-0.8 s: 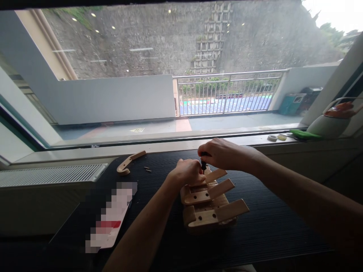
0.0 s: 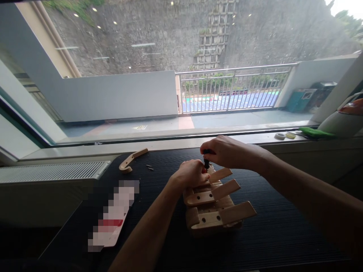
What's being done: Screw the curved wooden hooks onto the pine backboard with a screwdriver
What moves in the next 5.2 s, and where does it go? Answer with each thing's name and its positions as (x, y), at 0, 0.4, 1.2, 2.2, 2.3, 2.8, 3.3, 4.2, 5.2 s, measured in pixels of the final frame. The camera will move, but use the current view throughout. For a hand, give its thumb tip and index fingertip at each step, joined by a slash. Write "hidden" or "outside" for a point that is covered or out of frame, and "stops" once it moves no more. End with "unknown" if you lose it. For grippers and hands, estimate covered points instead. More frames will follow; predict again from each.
left hand: (208, 176)/(203, 180) (208, 175)/(203, 180) (215, 177)/(204, 182) (215, 175)/(205, 178) (214, 175)/(205, 178) (213, 175)/(206, 178) (213, 175)/(207, 178) (219, 170)/(209, 176) (216, 172)/(209, 178)
right hand: (206, 155)/(207, 160) (207, 153)/(206, 156) (213, 157)/(214, 161) stops

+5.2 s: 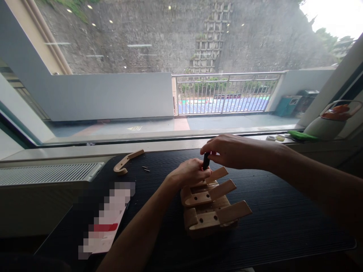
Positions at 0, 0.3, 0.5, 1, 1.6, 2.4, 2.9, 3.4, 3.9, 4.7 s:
left hand: (214, 172)/(206, 179) (213, 173)/(205, 179) (212, 175)/(206, 181) (212, 176)/(206, 181) (214, 177)/(205, 183) (213, 177)/(205, 184) (211, 178)/(207, 184) stops

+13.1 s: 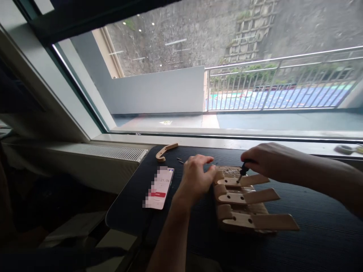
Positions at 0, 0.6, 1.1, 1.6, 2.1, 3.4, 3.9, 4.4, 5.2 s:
short black and red screwdriver: (244, 169) (248, 166) (245, 164) (248, 162) (248, 166) (246, 165) (247, 164) (248, 165) (245, 168)
left hand: (212, 168)/(212, 161) (256, 177)/(254, 179) (251, 172)/(243, 177) (251, 171)/(247, 174) (251, 173)/(246, 177) (249, 174)/(245, 179) (249, 175)/(244, 179) (243, 180)/(242, 184) (238, 181)/(240, 184)
right hand: (248, 165)/(253, 171) (252, 162)/(258, 169) (247, 161)/(250, 168) (249, 162)/(250, 167) (249, 161)/(256, 169) (251, 161)/(252, 168) (252, 163)/(252, 167) (253, 160)/(252, 166) (249, 161)/(253, 166)

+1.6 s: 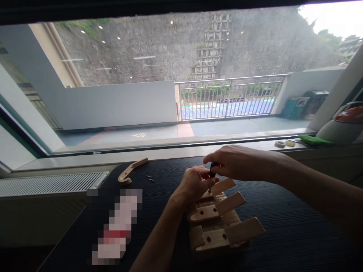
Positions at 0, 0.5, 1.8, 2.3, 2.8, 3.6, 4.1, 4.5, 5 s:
left hand: (218, 179)/(216, 182) (218, 181)/(215, 186) (217, 182)/(215, 188) (217, 184)/(214, 189) (213, 190)/(213, 194) (209, 191)/(212, 194) (212, 190)/(209, 192) (212, 192)/(210, 191) (215, 190)/(210, 192)

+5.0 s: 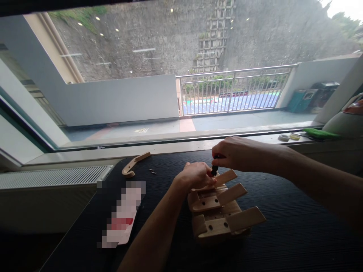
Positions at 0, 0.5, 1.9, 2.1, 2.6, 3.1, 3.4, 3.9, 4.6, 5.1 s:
right hand: (216, 163)/(222, 165) (213, 164)/(221, 166) (217, 164)/(222, 172) (215, 164)/(222, 171) (221, 163)/(223, 170) (218, 162)/(220, 166) (219, 162)/(223, 169) (213, 162)/(220, 167) (217, 162)/(221, 168) (217, 164)/(214, 163)

